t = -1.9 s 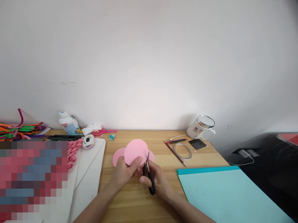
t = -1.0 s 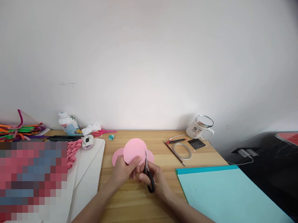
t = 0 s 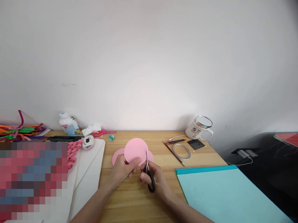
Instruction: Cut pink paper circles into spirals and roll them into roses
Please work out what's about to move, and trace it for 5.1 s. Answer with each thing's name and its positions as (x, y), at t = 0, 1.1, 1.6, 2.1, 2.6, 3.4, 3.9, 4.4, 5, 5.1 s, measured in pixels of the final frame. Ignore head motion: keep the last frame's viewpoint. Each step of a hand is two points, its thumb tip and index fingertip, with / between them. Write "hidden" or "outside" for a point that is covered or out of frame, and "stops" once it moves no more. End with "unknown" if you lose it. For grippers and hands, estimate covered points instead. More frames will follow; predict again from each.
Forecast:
right hand: (141, 175)/(143, 173) (142, 173)/(139, 169) (142, 173)/(142, 170) (141, 172)/(143, 168) (142, 171)/(140, 167) (141, 172)/(141, 166) (143, 170)/(141, 166) (142, 169)/(143, 168) stops

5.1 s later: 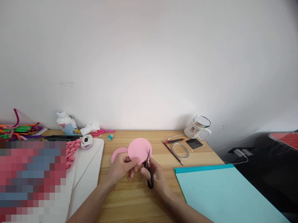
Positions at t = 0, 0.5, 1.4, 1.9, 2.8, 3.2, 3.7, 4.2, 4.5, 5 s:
right hand: (142, 169)/(142, 167) (142, 169)/(142, 167) (141, 169)/(143, 161) (143, 167)/(145, 160) (140, 168)/(145, 157) stops

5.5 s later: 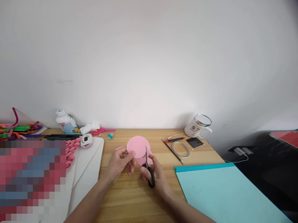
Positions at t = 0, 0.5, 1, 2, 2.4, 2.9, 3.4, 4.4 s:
left hand: (139, 153)/(134, 158) (140, 156)/(135, 161) (140, 154)/(134, 160) (142, 160)/(138, 171) (142, 158)/(137, 168) (141, 157)/(137, 164) (141, 156)/(136, 162) (141, 156)/(136, 162)

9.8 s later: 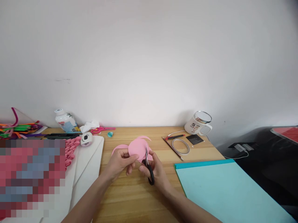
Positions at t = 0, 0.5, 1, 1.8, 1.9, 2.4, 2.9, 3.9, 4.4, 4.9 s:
right hand: (139, 167)/(144, 154) (139, 166)/(144, 154) (139, 168)/(143, 154) (139, 166)/(143, 155) (138, 167)/(143, 155) (137, 169)/(142, 154) (139, 167)/(143, 155) (138, 170)/(142, 165) (138, 170)/(144, 166) (138, 170)/(141, 165)

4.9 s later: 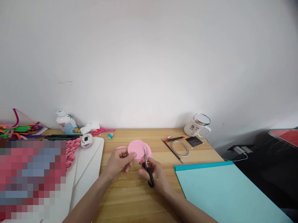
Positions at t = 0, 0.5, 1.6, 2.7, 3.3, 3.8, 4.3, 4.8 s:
left hand: (138, 154)/(132, 162) (141, 155)/(136, 163) (140, 155)/(135, 164) (140, 154)/(135, 161) (141, 158)/(136, 162) (140, 153)/(137, 159) (142, 158)/(136, 166) (141, 157)/(135, 164)
right hand: (139, 171)/(141, 166) (137, 172)/(141, 166) (136, 173)/(140, 167) (137, 171)/(142, 162) (137, 171)/(142, 158) stops

